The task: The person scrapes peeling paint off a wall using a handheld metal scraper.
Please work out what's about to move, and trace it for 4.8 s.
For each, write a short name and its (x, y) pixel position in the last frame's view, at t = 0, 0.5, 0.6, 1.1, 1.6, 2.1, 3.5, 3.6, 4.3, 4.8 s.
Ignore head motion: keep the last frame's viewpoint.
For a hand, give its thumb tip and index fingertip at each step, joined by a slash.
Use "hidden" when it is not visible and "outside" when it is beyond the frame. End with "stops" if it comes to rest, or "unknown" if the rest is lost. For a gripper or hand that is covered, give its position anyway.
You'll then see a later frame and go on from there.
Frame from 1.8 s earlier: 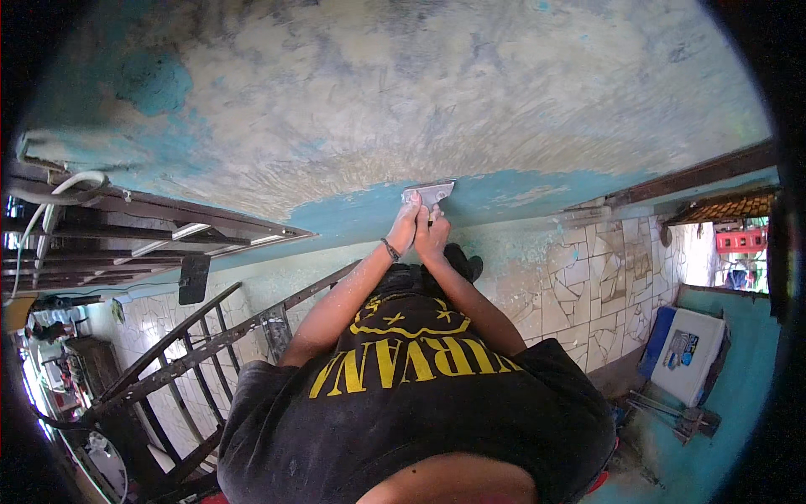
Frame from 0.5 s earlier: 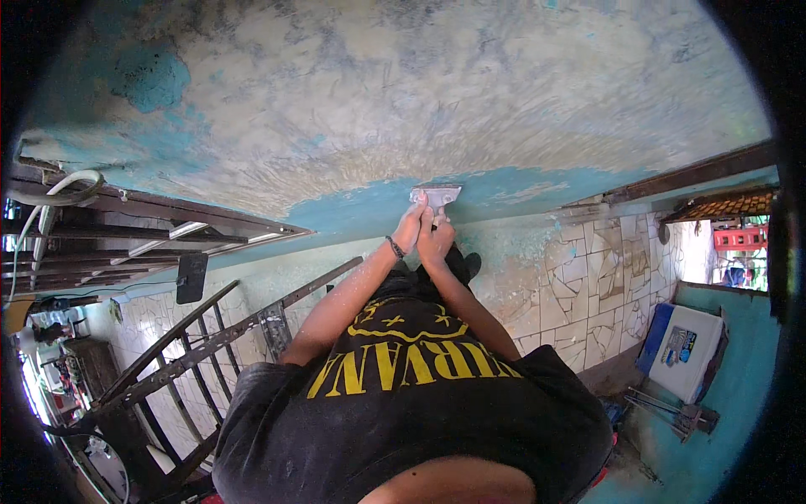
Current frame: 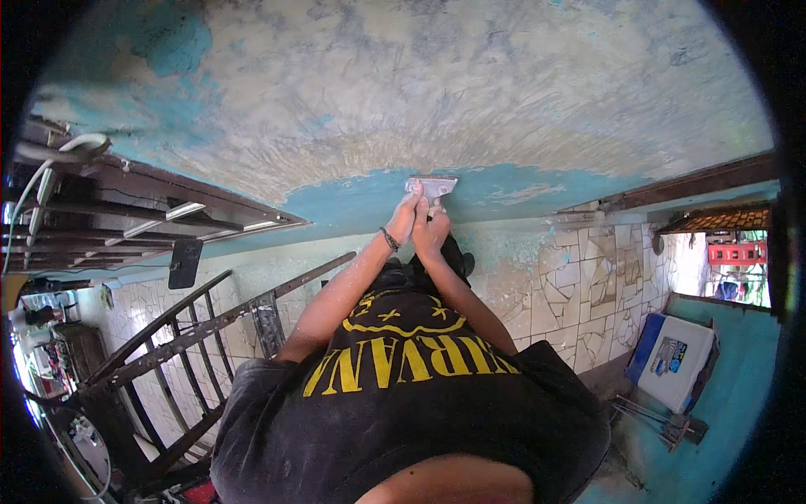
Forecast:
metal scraper with yellow and black handle: (431, 210) (436, 206) (438, 215) (458, 228) (484, 220) (455, 220) (459, 230) (448, 227) (458, 226) (448, 232)
left hand: (416, 183)/(437, 194) (416, 178)/(437, 185) (416, 179)/(439, 185) (410, 180)/(434, 193) (463, 222)/(459, 227) (454, 194)/(441, 201) (461, 189)/(452, 192) (456, 192)/(448, 196) (461, 182)/(452, 186) (454, 185)/(443, 190)
right hand: (418, 199)/(421, 206) (422, 201)/(425, 203) (427, 212)/(430, 210) (476, 269)/(472, 247) (518, 268)/(517, 243) (492, 258)/(486, 238) (463, 310)/(474, 310) (453, 304)/(464, 307) (463, 317)/(479, 314) (445, 318)/(456, 319)

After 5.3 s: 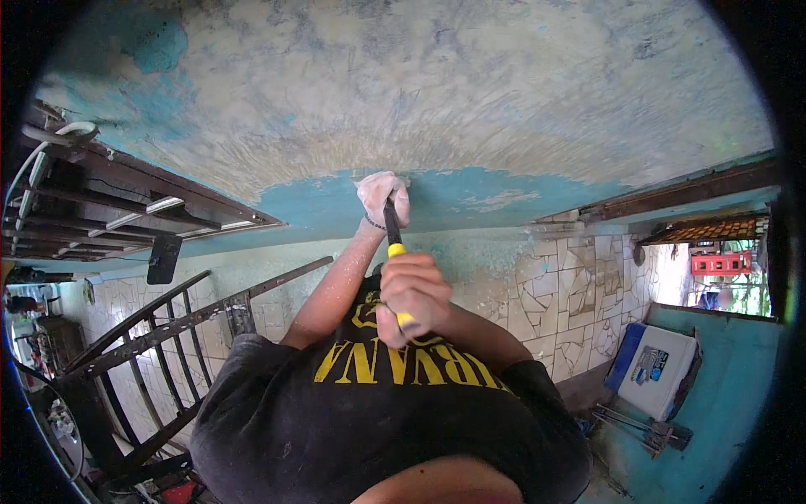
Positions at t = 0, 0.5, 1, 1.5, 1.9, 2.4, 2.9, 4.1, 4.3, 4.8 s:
metal scraper with yellow and black handle: (393, 228) (377, 227) (373, 222) (376, 219) (370, 223) (370, 229) (383, 232) (391, 232) (383, 235) (379, 222)
left hand: (407, 186)/(402, 189) (393, 189)/(388, 193) (387, 190)/(385, 196) (391, 185)/(390, 188) (387, 185)/(387, 189) (385, 181)/(385, 184) (396, 178)/(394, 182) (399, 183)/(399, 184) (394, 187)/(395, 187) (394, 188)/(394, 192)
right hand: (381, 305)/(395, 306) (361, 295)/(373, 298) (353, 276)/(365, 280) (356, 281)/(372, 285) (349, 286)/(364, 291) (341, 304)/(364, 310) (357, 315)/(376, 321) (372, 308)/(390, 315) (366, 304)/(383, 312) (351, 281)/(373, 290)

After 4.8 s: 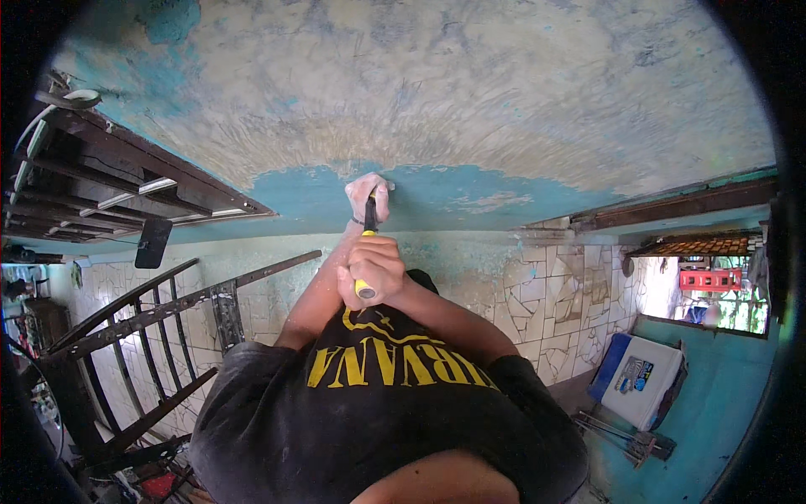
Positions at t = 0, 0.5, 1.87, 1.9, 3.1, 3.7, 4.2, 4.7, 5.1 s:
metal scraper with yellow and black handle: (370, 218) (369, 222) (388, 222) (395, 224) (398, 221) (395, 226) (379, 234) (364, 236) (378, 238)
left hand: (387, 185)/(387, 189) (385, 183)/(386, 185) (409, 186)/(404, 188) (413, 186)/(409, 187) (411, 200)/(405, 199) (406, 193)/(402, 195) (392, 190)/(392, 192) (373, 184)/(381, 182) (383, 196)/(373, 189)
right hand: (339, 274)/(361, 285) (346, 287)/(364, 294) (372, 276)/(388, 281) (376, 284)/(392, 290) (388, 265)/(401, 272) (378, 278)/(394, 284) (351, 295)/(370, 301) (341, 292)/(359, 301) (357, 292)/(371, 297)

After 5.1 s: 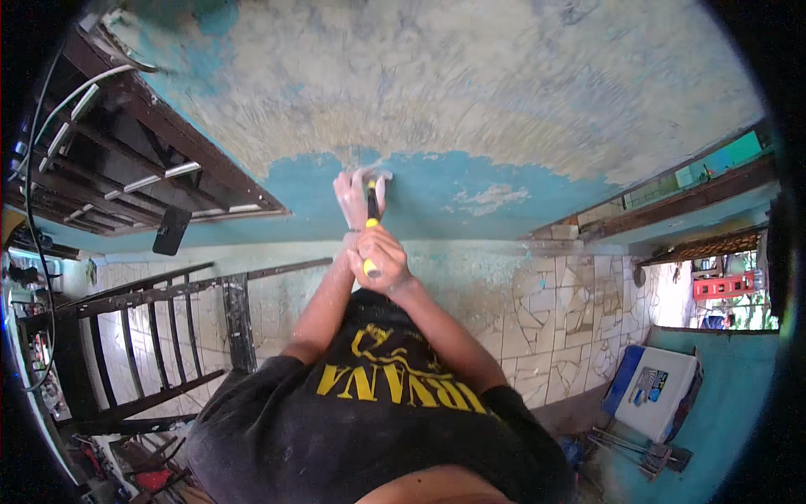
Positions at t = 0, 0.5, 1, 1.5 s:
metal scraper with yellow and black handle: (373, 209) (387, 203) (378, 190) (368, 198)
left hand: (380, 177)/(371, 171) (400, 165)/(399, 171) (399, 157)/(393, 175) (392, 170)/(385, 185)
right hand: (350, 253)/(362, 256) (373, 259)/(384, 264) (352, 228)/(363, 231) (340, 230)/(349, 236)

